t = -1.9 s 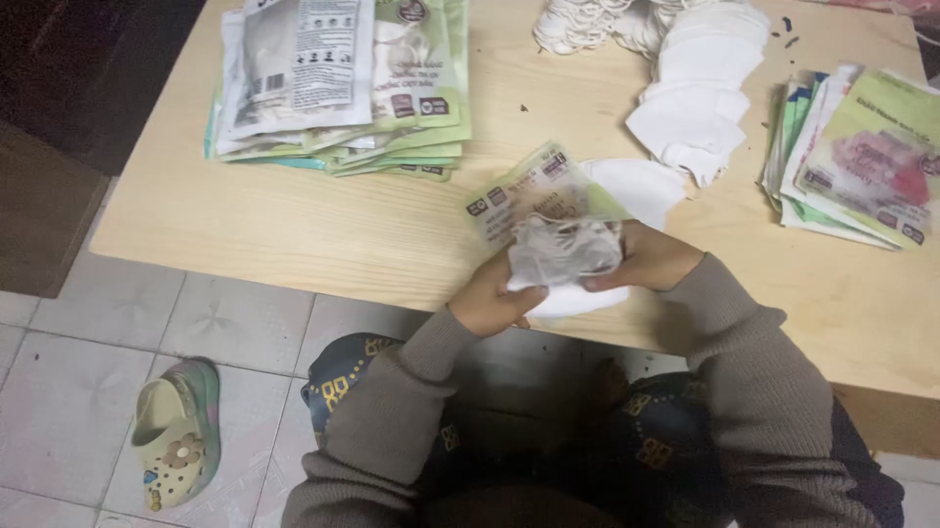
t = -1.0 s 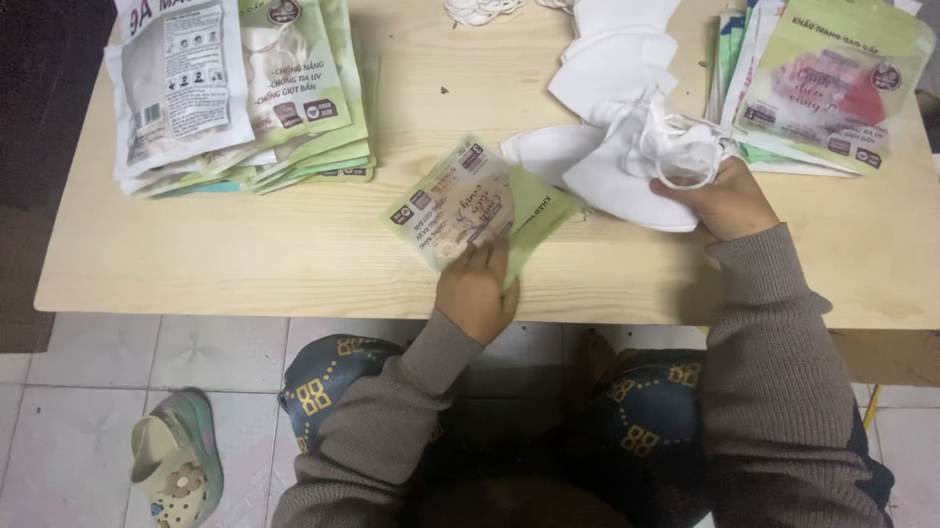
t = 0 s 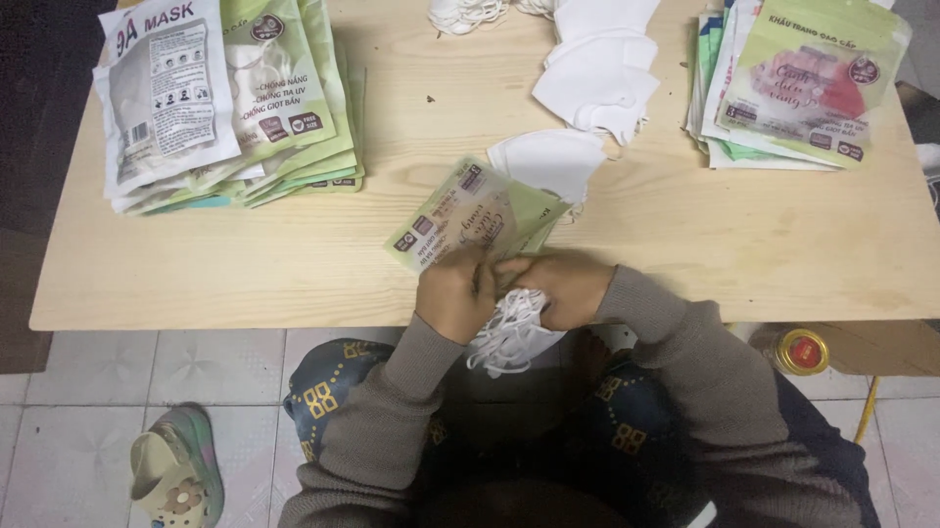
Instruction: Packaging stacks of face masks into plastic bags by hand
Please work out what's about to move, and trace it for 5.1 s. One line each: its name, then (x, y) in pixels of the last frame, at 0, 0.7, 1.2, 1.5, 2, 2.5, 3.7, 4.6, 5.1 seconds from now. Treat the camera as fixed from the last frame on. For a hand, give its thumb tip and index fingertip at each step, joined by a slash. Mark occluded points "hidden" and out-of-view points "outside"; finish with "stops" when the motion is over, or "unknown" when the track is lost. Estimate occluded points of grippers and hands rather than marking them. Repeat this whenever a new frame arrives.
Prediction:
green plastic mask bag: (476, 223) (460, 220) (445, 216) (437, 217) (444, 234) (450, 243) (452, 247) (450, 241) (335, 90)
bundle of white masks: (517, 331) (532, 260) (516, 252) (508, 262) (483, 259) (436, 246) hidden hidden hidden
left hand: (487, 266)/(486, 256) (463, 261)/(462, 245) (466, 255)/(464, 241) (458, 240)/(455, 231) (486, 261)/(483, 237) (503, 276)/(505, 251) (501, 336)/(491, 271) (389, 251)/(407, 235) (209, 250)/(180, 230)
right hand: (534, 323)/(498, 314) (524, 269)/(507, 239) (508, 258)/(513, 249) (505, 270)/(513, 276) (497, 272)/(497, 249) (512, 258)/(506, 249) (524, 223)/(536, 177) (509, 254)/(498, 202) (376, 101)/(391, 64)

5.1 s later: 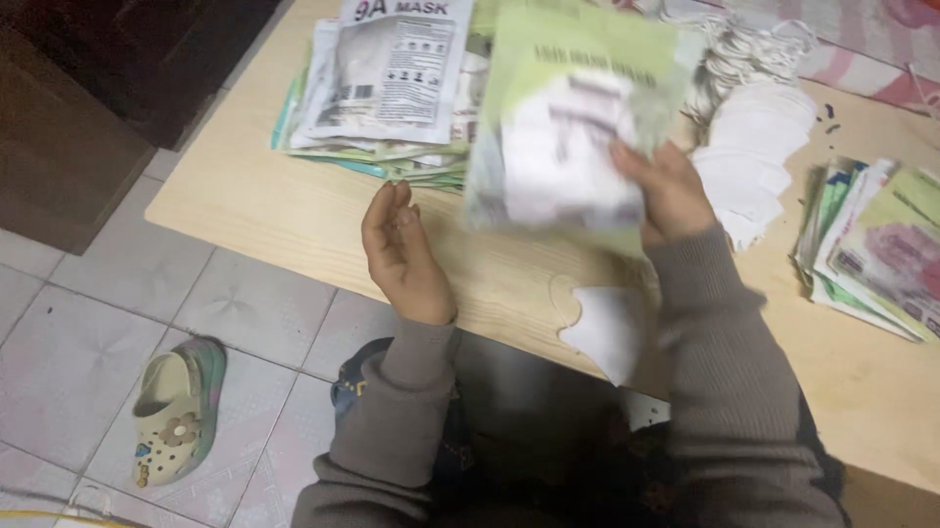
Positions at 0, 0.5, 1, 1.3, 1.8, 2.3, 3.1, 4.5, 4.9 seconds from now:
green plastic mask bag: (576, 120) (443, 59) (435, 64) stops
single white mask: (605, 331) (605, 331) (605, 331) (593, 291) (599, 314) (580, 272) (573, 247) hidden hidden
stack of white masks: (679, 229) (679, 229) (679, 229) (679, 229) (679, 229) (655, 243) (666, 261) (645, 277) (637, 283)
left hand: (406, 215)/(386, 189) (412, 222)/(388, 194) (454, 198)/(432, 171) (529, 191)/(533, 166) (637, 273)/(638, 264) (577, 230)/(585, 219) (579, 218)/(586, 209) (599, 231)/(616, 245) (612, 237)/(624, 252)
right hand: (604, 140)/(614, 113) (485, 47)/(542, 6) (640, 258)/(656, 247) (622, 288)/(656, 253) (634, 298)/(637, 289) (657, 241)/(660, 201) (703, 233)/(701, 225) (673, 256)/(675, 244) (655, 248)/(656, 241)

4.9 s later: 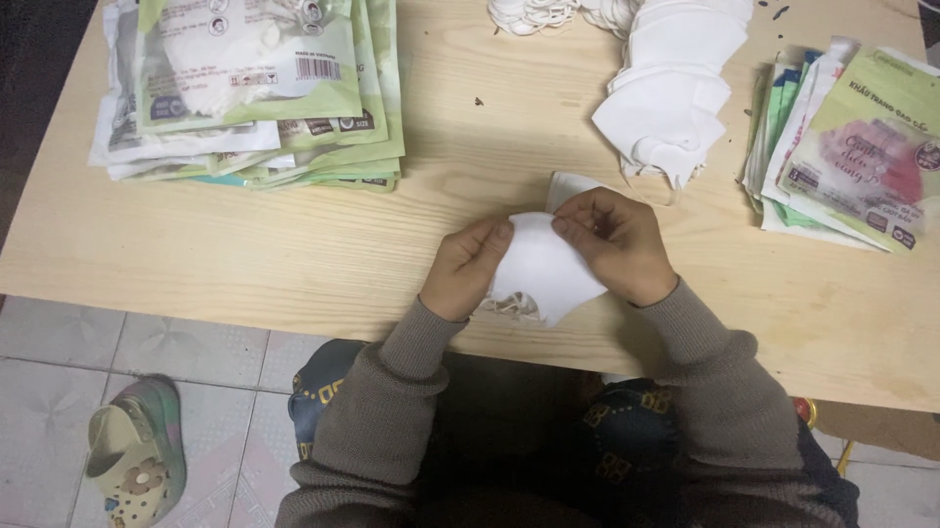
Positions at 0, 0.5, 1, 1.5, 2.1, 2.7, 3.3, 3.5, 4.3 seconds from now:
stack of white masks: (540, 267) (494, 233) (507, 250) (504, 242) (542, 262) (544, 261) (538, 248) (548, 258) (525, 235)
left hand: (503, 221)/(524, 233) (462, 205)/(473, 195) (474, 212)/(484, 203) (474, 209)/(483, 201) (505, 218)/(515, 208) (493, 213)/(506, 203) (500, 218)/(511, 207) (497, 216)/(509, 203) (491, 210)/(490, 189)
right hand: (557, 223)/(558, 214) (594, 216)/(607, 182) (613, 196)/(619, 182) (648, 196)/(659, 177) (564, 230)/(569, 214) (570, 225)/(576, 209) (592, 195)/(593, 185) (585, 223)/(591, 210) (659, 126)/(742, 91)

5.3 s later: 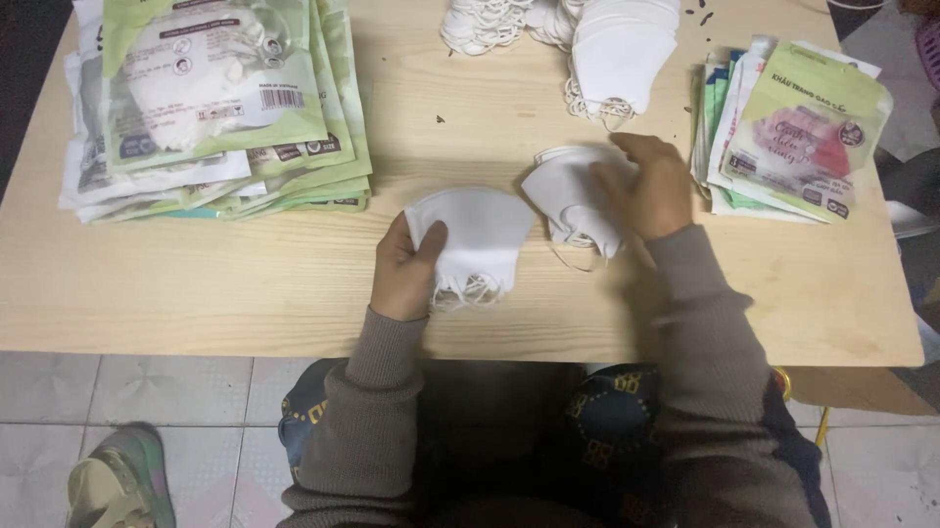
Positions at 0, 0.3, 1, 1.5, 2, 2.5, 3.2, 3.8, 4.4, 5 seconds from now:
stack of white masks: (472, 241) (494, 256) (495, 243) (492, 245) (503, 256) (488, 254) (511, 257) (504, 254) (491, 242) (492, 246)
small stack of white masks: (580, 195) (574, 197) (557, 171) stops
left hand: (438, 221)/(433, 202) (461, 229)/(458, 210) (458, 217)/(455, 203) (464, 228)/(453, 205) (472, 241)/(494, 228) (476, 218)/(483, 222) (483, 222)/(487, 218) (474, 221)/(469, 213) (447, 215)/(459, 206) (454, 209)/(470, 200)
right hand: (597, 166)/(612, 136) (575, 193)/(613, 128) (571, 200)/(575, 186) (578, 190)/(578, 182) (582, 205)/(607, 169) (581, 204)/(585, 193) (596, 185)/(619, 140) (623, 173)/(630, 162) (639, 176)/(649, 163) (584, 193)/(599, 173)

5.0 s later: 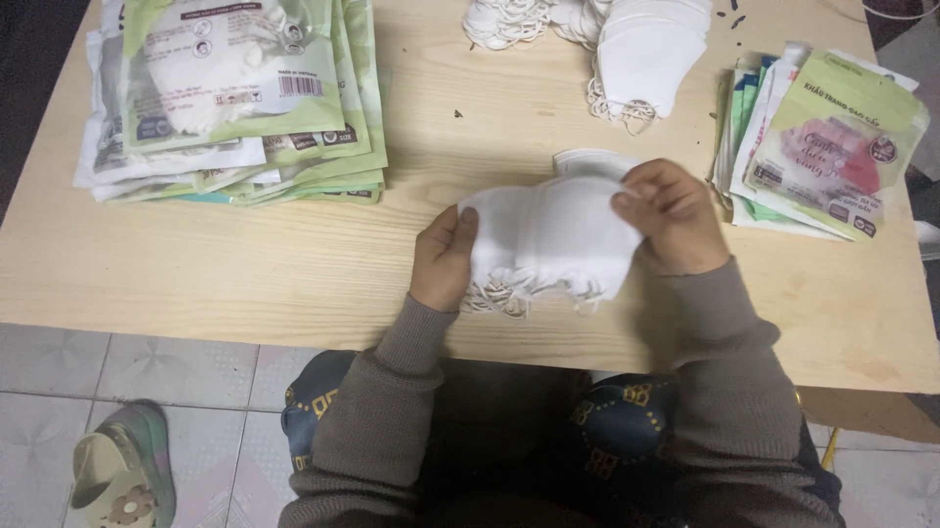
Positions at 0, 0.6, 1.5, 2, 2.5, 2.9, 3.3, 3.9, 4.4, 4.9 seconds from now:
stack of white masks: (507, 246) (530, 250) (525, 248) (518, 248) (516, 255) (510, 253) (509, 254) (522, 260) (515, 254) (516, 251)
left hand: (470, 206)/(486, 198) (481, 208)/(501, 213) (465, 207)/(490, 206) (466, 205)/(488, 201) (499, 223)/(500, 203) (482, 219)/(489, 207) (477, 217)/(481, 203) (494, 218)/(495, 206) (478, 221)/(471, 191) (476, 224)/(469, 178)
right hand: (605, 197)/(621, 177) (571, 211)/(577, 197) (570, 206)/(574, 193) (562, 211)/(566, 207) (542, 217)/(547, 209) (610, 199)/(632, 166) (650, 169)/(657, 167) (550, 226)/(550, 217) (599, 189)/(631, 150) (664, 154)/(674, 147)

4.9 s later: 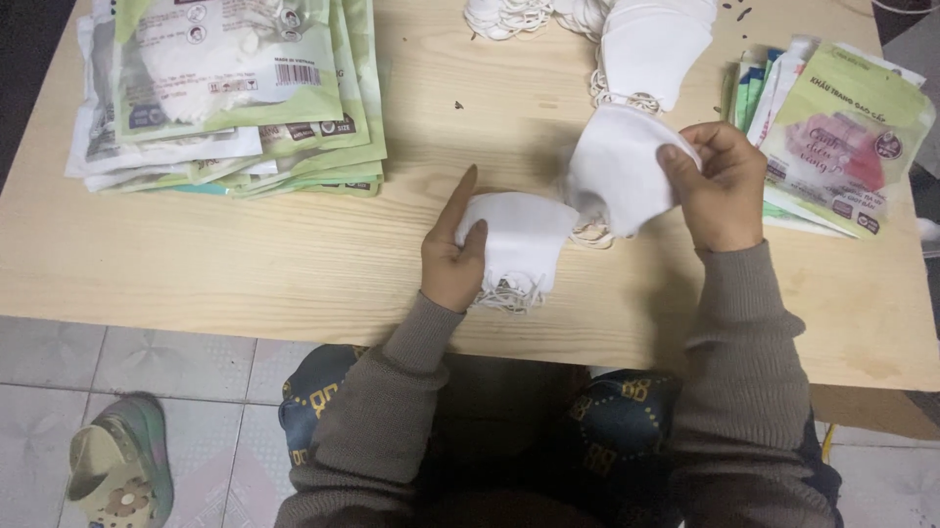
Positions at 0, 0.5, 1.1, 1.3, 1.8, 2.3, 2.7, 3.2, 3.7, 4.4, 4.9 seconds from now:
small stack of white masks: (593, 205) (593, 205) (593, 205) (593, 205) (593, 205) (593, 205) (593, 205) (593, 205) (593, 205) (601, 191) (625, 195)
left hand: (477, 218)/(470, 172) (490, 219)/(495, 198) (485, 222)/(503, 216) (485, 223)/(501, 216) (483, 224)/(497, 215) (461, 191)/(500, 204) (456, 186)/(492, 200) (475, 205)/(495, 216) (495, 202)/(506, 212) (491, 206)/(483, 203) (475, 209)/(487, 190)
right hand: (667, 149)/(678, 142) (553, 207)/(547, 210) (609, 183)/(636, 150) (635, 171)/(645, 158) (694, 149)/(709, 139) (584, 195)/(591, 178) (586, 201)/(585, 185) (568, 203)/(568, 190) (548, 209)/(548, 198) (626, 171)/(637, 155) (686, 169)/(708, 149)

